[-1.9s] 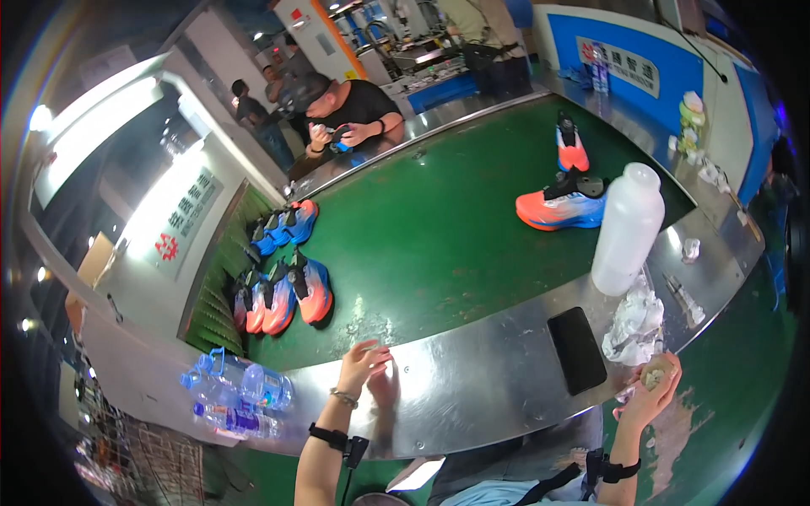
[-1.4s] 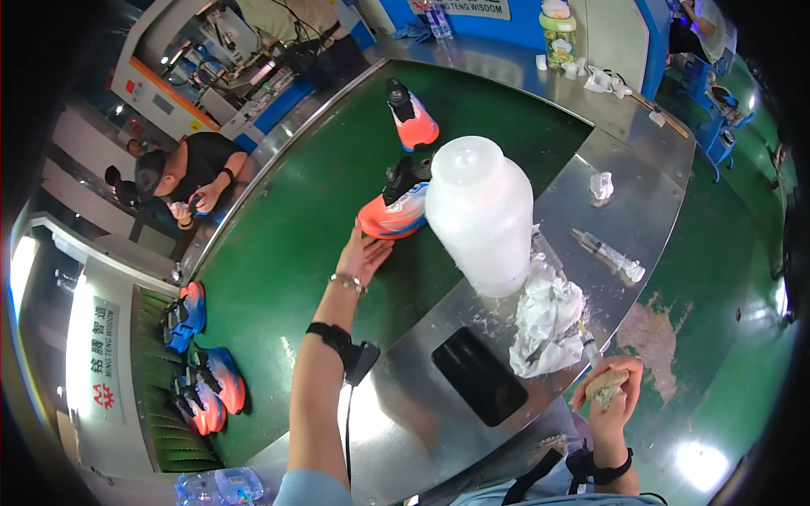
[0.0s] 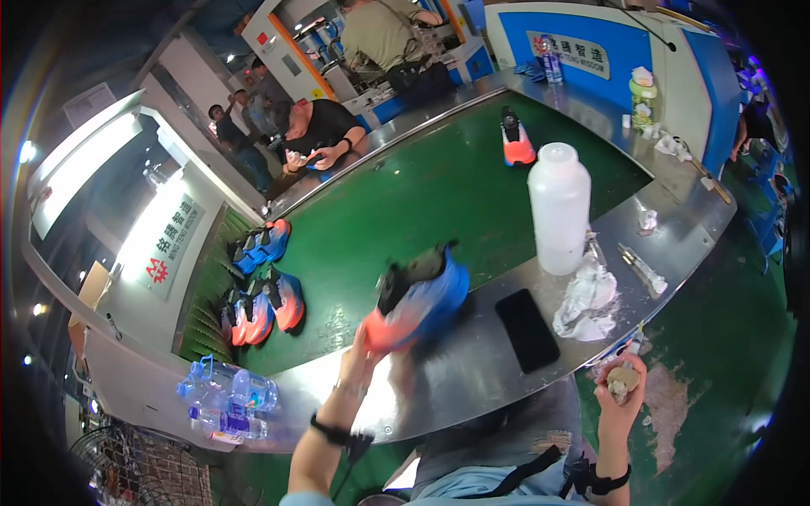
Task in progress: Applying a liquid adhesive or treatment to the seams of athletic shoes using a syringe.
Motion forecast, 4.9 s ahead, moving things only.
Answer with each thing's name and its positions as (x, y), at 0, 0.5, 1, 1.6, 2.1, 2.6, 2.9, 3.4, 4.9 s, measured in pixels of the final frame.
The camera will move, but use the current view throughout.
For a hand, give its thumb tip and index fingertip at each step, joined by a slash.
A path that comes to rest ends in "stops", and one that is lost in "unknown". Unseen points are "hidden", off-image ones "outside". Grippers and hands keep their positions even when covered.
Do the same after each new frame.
coral and blue sneaker: (415, 304) (339, 422) (345, 406) (337, 398) (338, 384) (364, 391) (378, 388) (383, 404) (414, 398)
clear syringe with yellow needle: (630, 350) (559, 379) (431, 407) (426, 405) (415, 406) (437, 421) (443, 410) (428, 391) (482, 415)
tan sponge block with tissue wad: (621, 381) (626, 337) (469, 432) (465, 428) (446, 419) (467, 432) (469, 422) (445, 405) (504, 444)
left hand: (363, 328)/(378, 330) (308, 413)/(309, 401) (376, 405)/(366, 363) (349, 397)/(353, 349) (315, 362)/(317, 340) (310, 341)/(321, 321) (319, 336)/(330, 326) (319, 418)/(331, 421) (458, 419)/(482, 386)
right hand: (604, 383)/(626, 353) (636, 330)/(618, 325) (525, 455)/(445, 440) (511, 454)/(446, 430) (471, 422)/(436, 427) (484, 430)/(458, 439) (482, 418)/(460, 427) (454, 391)/(438, 409) (529, 439)/(502, 439)

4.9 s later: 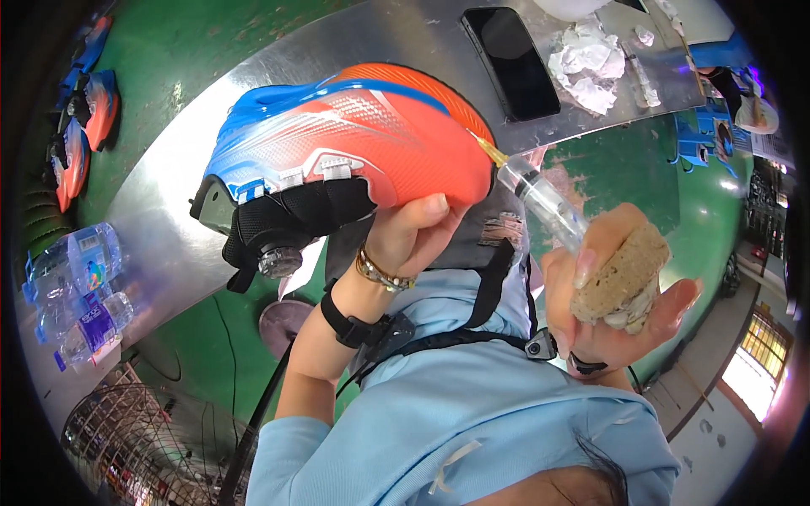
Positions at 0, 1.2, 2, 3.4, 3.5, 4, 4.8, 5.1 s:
coral and blue sneaker: (344, 158) (339, 70) (129, 64) (100, 104) stops
coral and blue sneaker: outside outside outside (258, 219) (252, 276) hidden (290, 248) outside
clear syringe with yellow needle: (542, 200) (521, 165) (642, 120) hidden hidden (639, 135) (599, 179) (508, 141)
tan sponge block with tissue wad: (620, 278) (556, 268) (645, 164) (622, 117) (599, 131) (669, 200) (728, 278) (644, 220)
left hand: (431, 200)/(446, 135) (426, 71)/(447, 77) (120, 95)/(133, 89) (215, 307)/(212, 273) (236, 357)/(217, 329) (222, 211)/(155, 113) (395, 211)/outside (319, 144)/outside
right hand: (714, 293)/(589, 259) (560, 334)/(518, 226) (671, 186)/(630, 149) (637, 120)/(611, 107) (622, 131)/(596, 113) (718, 216)/(657, 168) unknown

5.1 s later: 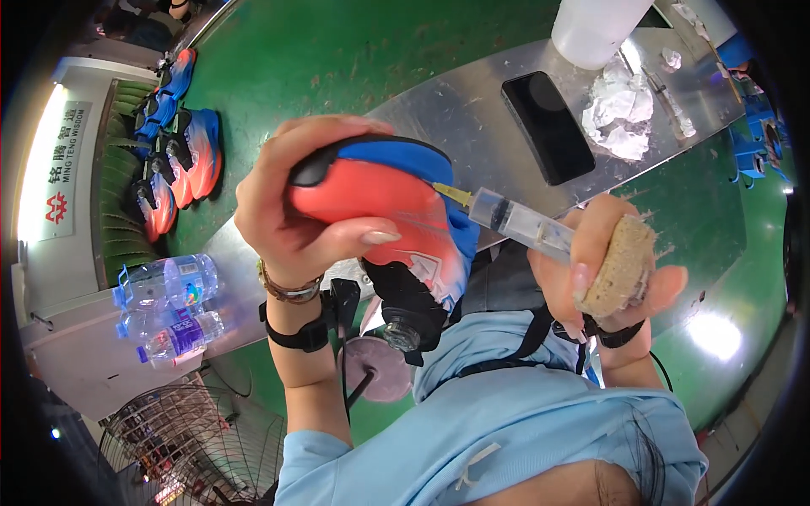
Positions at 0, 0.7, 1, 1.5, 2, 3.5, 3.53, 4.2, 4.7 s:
coral and blue sneaker: (399, 228) (356, 196) (358, 198) (367, 198) (384, 242) (430, 185) (430, 185) (420, 147) (422, 149)
clear syringe with yellow needle: (521, 224) (474, 242) (491, 252) (476, 217) (457, 219) (563, 235) (564, 233) (551, 228) (551, 232)
tan sponge block with tissue wad: (620, 267) (528, 261) (535, 273) (509, 245) (485, 242) (597, 302) (597, 299) (568, 301) (567, 300)
left hand: (410, 233)/(345, 120) (279, 164)/(270, 116) (265, 141)/(267, 113) (269, 174)/(285, 178) (339, 314)/(355, 309) (493, 207)/(502, 164) (494, 206)/(503, 163) (488, 153)/(499, 148) (491, 152)/(504, 151)
right hand: (714, 301)/(574, 273) (563, 260)/(507, 274) (563, 272)/(516, 280) (514, 242)/(490, 247) (500, 230)/(469, 245) (602, 336)/(570, 285) (600, 336)/(570, 283) (544, 346)/(552, 271) (550, 335)/(549, 279)

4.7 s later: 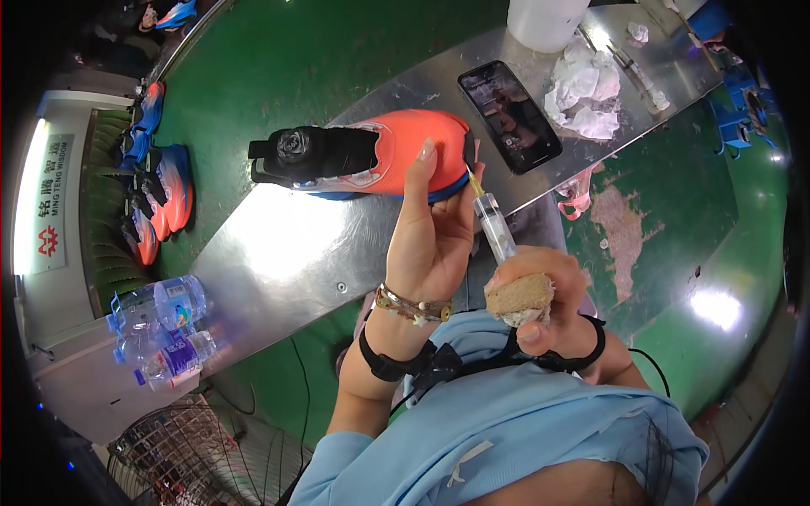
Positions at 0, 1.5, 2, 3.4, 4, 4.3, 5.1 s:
coral and blue sneaker: (367, 157) (172, 148) stops
coral and blue sneaker: hidden outside outside (361, 204) (340, 200) (364, 231) (360, 205)
clear syringe with yellow needle: (495, 228) (623, 122) (626, 135) hidden hidden (514, 197) (491, 193)
tan sponge block with tissue wad: (520, 299) (625, 159) (620, 165) (623, 143) (626, 163) (642, 264) (606, 237)
left hand: (426, 151)/(446, 147) outside outside (255, 194)/(260, 186) (266, 161)/(260, 142) (337, 226)/(291, 139) (311, 207)/(284, 103)
right hand: (503, 337)/(499, 277) (634, 161)/(614, 152) (608, 164)/(613, 150) (639, 140)/(619, 132) (653, 159)/(616, 148) (749, 319)/(601, 266) (717, 302)/(569, 239)

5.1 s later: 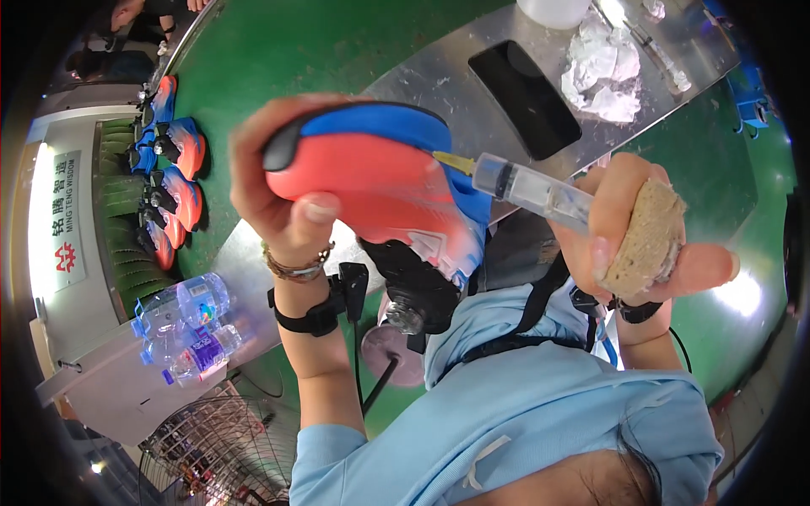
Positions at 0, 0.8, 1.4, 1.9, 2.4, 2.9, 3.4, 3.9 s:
coral and blue sneaker: (392, 202) (366, 186) (366, 172) (385, 204) (414, 213) (451, 181) (471, 144) (473, 97)
clear syringe with yellow needle: (532, 191) (508, 215) (506, 189) (480, 181) (501, 212) (599, 235) (609, 211) (589, 200)
tan sponge block with tissue wad: (645, 240) (569, 229) (550, 216) (517, 203) (547, 227) (649, 280) (638, 277) (608, 272)
left hand: (343, 213)/(300, 99) (222, 137)/(243, 99) (250, 149)/(273, 139) (330, 285)/(343, 276) (426, 298)/(431, 264) (505, 228)/(515, 173) (525, 157)/(532, 120) (512, 114)/(525, 108)
right hand: (743, 310)/(612, 243) (625, 214)/(537, 241) (572, 200)/(528, 218) (539, 175)/(495, 205) (579, 181)/(522, 225) (702, 265)/(618, 270) (662, 301)/(610, 256) (603, 311)/(586, 248)

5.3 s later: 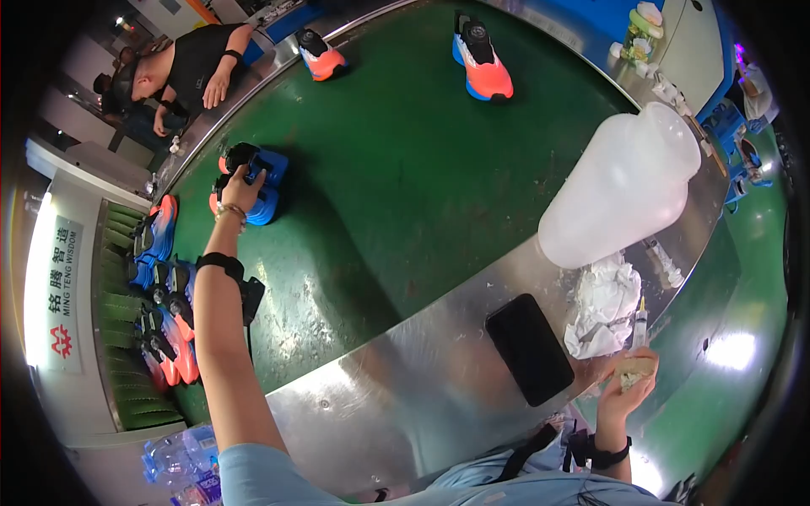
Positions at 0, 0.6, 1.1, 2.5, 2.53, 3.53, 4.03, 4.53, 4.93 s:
coral and blue sneaker: (263, 185) (370, 417) (394, 465) (418, 413) (421, 407) (421, 428) (425, 448) stops
coral and blue sneaker: (229, 180) (303, 398) (302, 414) (302, 414) (302, 414) (302, 414) (302, 414) (331, 422) (343, 487)
tan sponge block with tissue wad: (634, 371) (627, 356) (624, 360) (632, 364) (633, 365) (627, 366) (628, 363) (627, 360) (629, 352)
left hand: (267, 173)/(250, 167) (295, 464)/(302, 459) (363, 496)/(346, 468) (406, 432)/(337, 413) (407, 423)/(340, 405) (414, 427)/(370, 402) (314, 435)/(271, 408) (318, 454)/(291, 433) outside
right hand: (650, 375)/(629, 356) (643, 349)/(627, 337) (642, 356)/(621, 345) (654, 359)/(631, 341) (653, 360)/(631, 341) (647, 362)/(621, 342) (649, 359)/(625, 338) (648, 356)/(626, 336) (652, 347)/(625, 327)

